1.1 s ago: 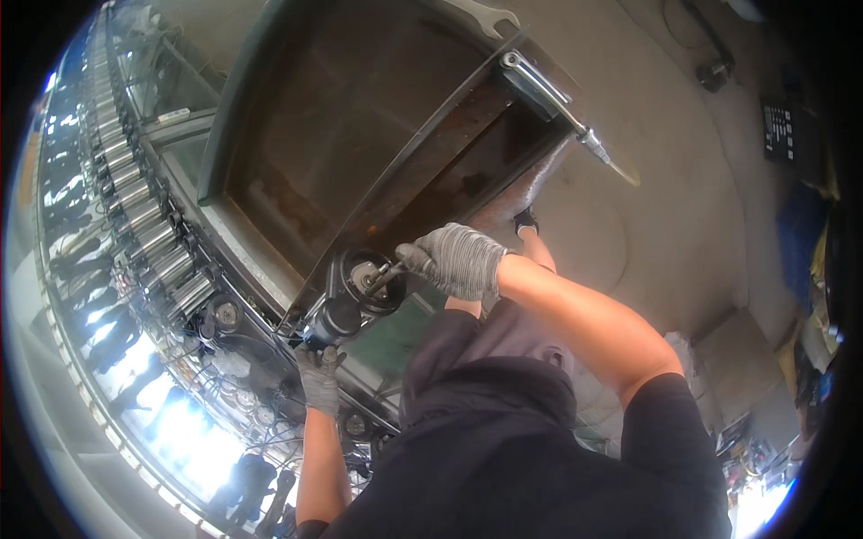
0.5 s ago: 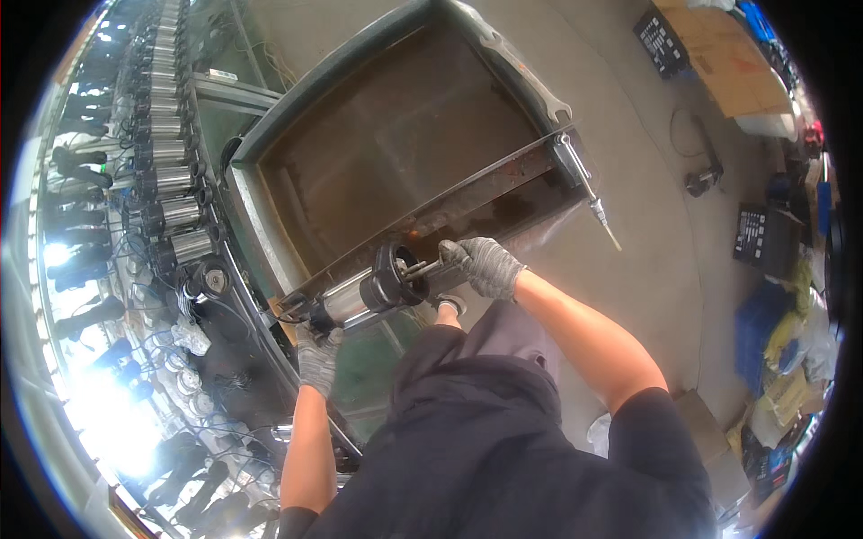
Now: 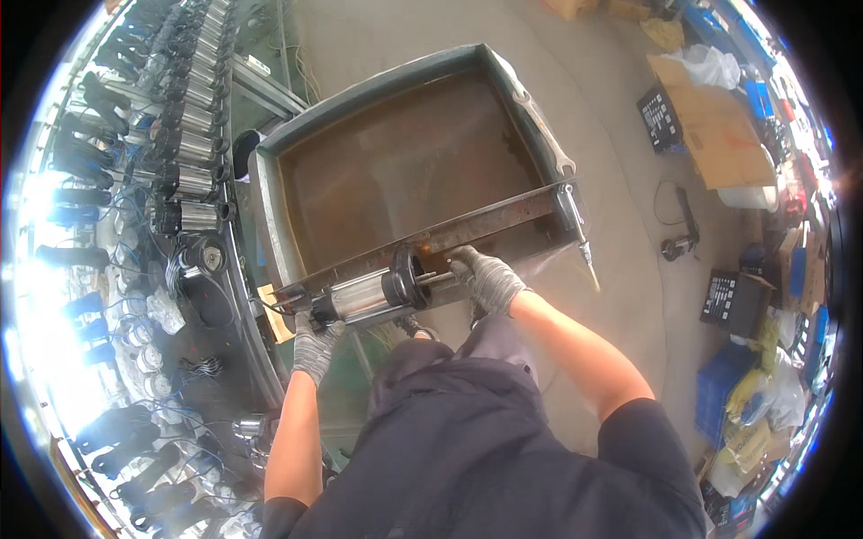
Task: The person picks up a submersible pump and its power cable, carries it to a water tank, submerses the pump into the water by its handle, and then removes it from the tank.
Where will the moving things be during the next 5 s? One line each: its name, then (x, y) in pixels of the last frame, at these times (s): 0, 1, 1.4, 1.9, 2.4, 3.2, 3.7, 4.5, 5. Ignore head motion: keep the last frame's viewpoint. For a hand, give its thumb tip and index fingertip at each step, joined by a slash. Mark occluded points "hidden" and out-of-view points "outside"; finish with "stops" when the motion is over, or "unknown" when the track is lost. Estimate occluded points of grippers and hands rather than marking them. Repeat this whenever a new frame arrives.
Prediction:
steel and black submersible pump: (364, 295) (378, 288) (380, 287) (387, 285) (379, 289) (390, 282) (374, 291) stops
silver pneumatic ratchet wrench: (574, 220) (574, 220) (574, 220) (574, 220) (574, 220) (597, 223) (549, 235) (486, 284) (483, 283)
left hand: (342, 324)/(319, 304) (353, 317)/(330, 304) (353, 318)/(330, 304) (359, 316)/(332, 302) (355, 316)/(329, 302) stops
right hand: (453, 265)/(455, 267) (463, 280)/(457, 252) (455, 259)/(461, 268) (462, 250)/(458, 254) (466, 281)/(468, 260) (580, 238)/(596, 228) (540, 217)/(543, 212) (483, 252)/(473, 261) (481, 250)/(473, 261)

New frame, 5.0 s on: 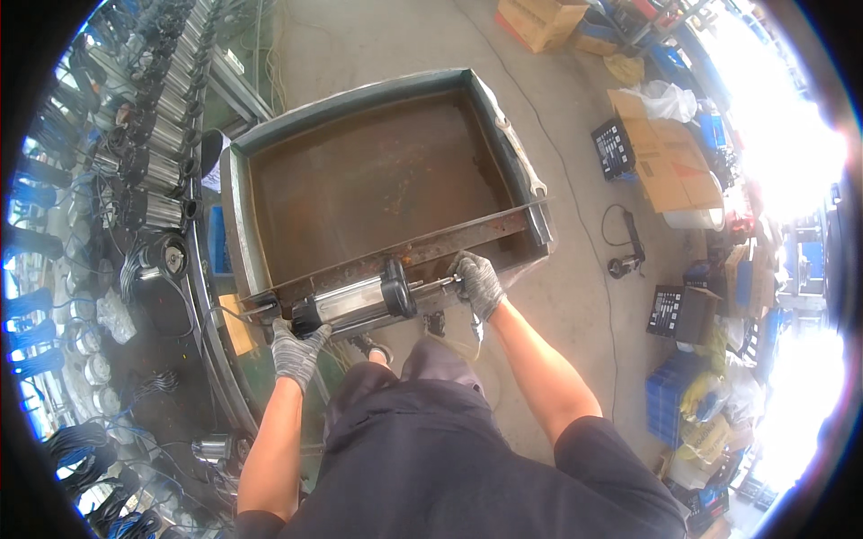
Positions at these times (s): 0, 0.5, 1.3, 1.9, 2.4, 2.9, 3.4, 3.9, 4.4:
steel and black submersible pump: (353, 300) (353, 301) (366, 296) (370, 295) (370, 297) (374, 295) (373, 296) (369, 298) (365, 298)
silver pneumatic ratchet wrench: (469, 292) (548, 250) (539, 233) stops
long metal socket wrench: (260, 309) (260, 309) (260, 309) (257, 311) (266, 329) (279, 325) (289, 322) (285, 325) (283, 324)
left hand: (326, 328)/(299, 321) (326, 326)/(299, 318) (242, 312)/(239, 302) (255, 303)/(259, 305) (261, 323)/(267, 322) (273, 317)/(283, 317) (295, 331)/(291, 307) (289, 327)/(289, 308) (282, 332)/(286, 311)
right hand: (460, 264)/(452, 274) (537, 230)/(536, 225) (441, 234)/(444, 222) (392, 262)/(394, 256) (390, 261)/(391, 257) (396, 259)/(395, 253) (393, 263)/(393, 256) (389, 265)/(391, 259) (385, 272)/(388, 262)

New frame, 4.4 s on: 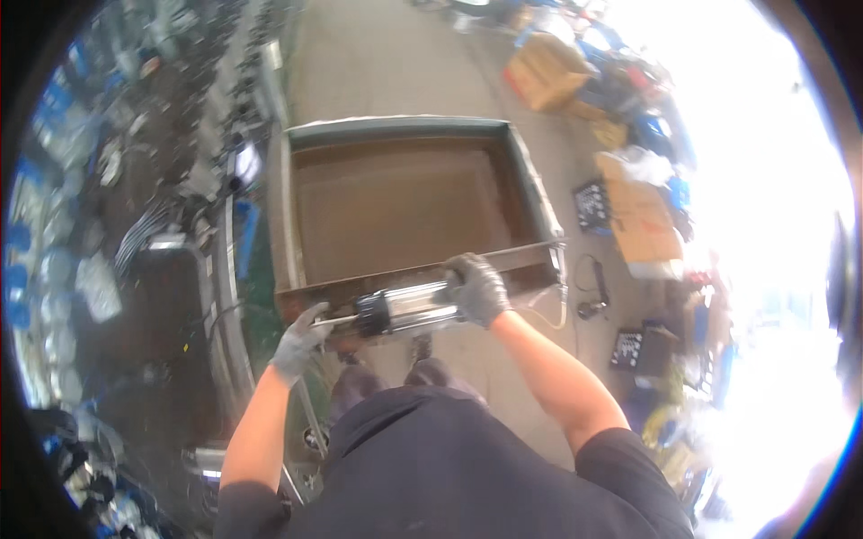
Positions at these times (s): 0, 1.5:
left hand: (323, 331)/(324, 311) (320, 317)/(322, 331)

